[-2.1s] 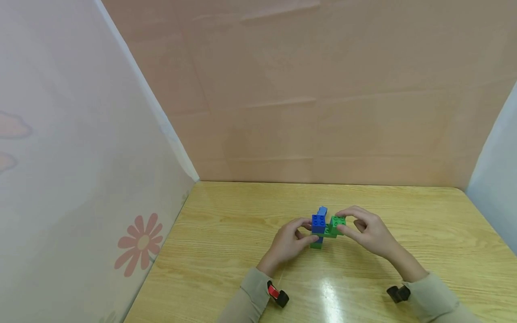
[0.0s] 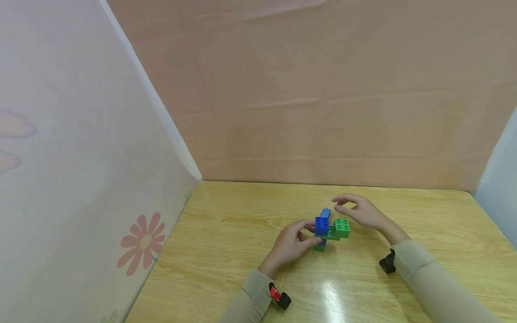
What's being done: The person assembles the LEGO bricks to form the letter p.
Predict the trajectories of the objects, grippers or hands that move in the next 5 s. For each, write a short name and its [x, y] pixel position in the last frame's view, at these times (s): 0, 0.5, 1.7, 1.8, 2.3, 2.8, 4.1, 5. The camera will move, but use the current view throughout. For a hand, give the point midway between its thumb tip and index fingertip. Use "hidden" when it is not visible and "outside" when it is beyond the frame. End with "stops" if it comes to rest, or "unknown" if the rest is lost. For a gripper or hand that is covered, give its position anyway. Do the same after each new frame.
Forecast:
light blue 2x4 LEGO brick: [326, 214] [326, 214] [325, 213] [325, 213] [328, 213] [334, 205] [333, 216] [329, 219]
right hand: [340, 206] [334, 208] [330, 214] [331, 214] [337, 211] [348, 206] [348, 218] [341, 219]

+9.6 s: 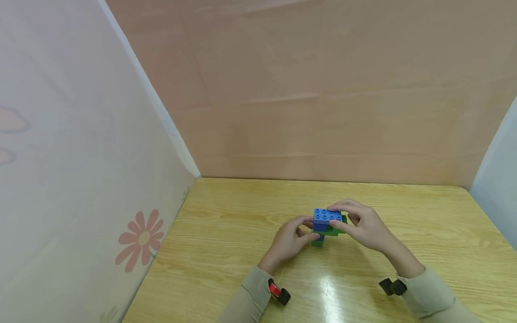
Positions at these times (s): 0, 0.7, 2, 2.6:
light blue 2x4 LEGO brick: [327, 216] [327, 216] [323, 198] hidden
right hand: [335, 220] [335, 220] [342, 210] unknown

